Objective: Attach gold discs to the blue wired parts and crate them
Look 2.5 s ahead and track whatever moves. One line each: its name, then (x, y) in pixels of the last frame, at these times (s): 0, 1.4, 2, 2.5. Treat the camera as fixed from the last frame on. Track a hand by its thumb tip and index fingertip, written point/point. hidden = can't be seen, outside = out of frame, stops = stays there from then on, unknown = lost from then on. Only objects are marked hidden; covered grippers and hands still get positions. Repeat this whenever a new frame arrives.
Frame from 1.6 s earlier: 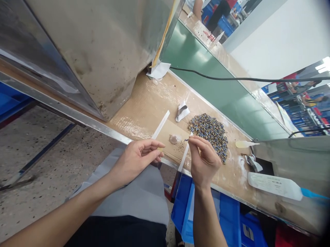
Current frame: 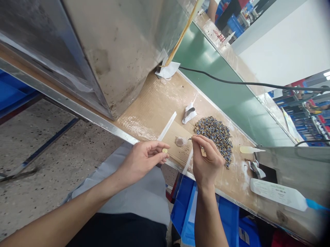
small gold disc: (165, 150) (173, 163) (175, 167) hidden
small blue wired part: (190, 139) (177, 163) (177, 170) (177, 172)
left hand: (170, 154)/(171, 148) (174, 167)/(185, 156) (172, 171)/(186, 165) (173, 171)/(185, 173)
right hand: (197, 141)/(191, 139) (182, 168)/(182, 167) (179, 179)/(179, 178) (177, 183)/(177, 181)

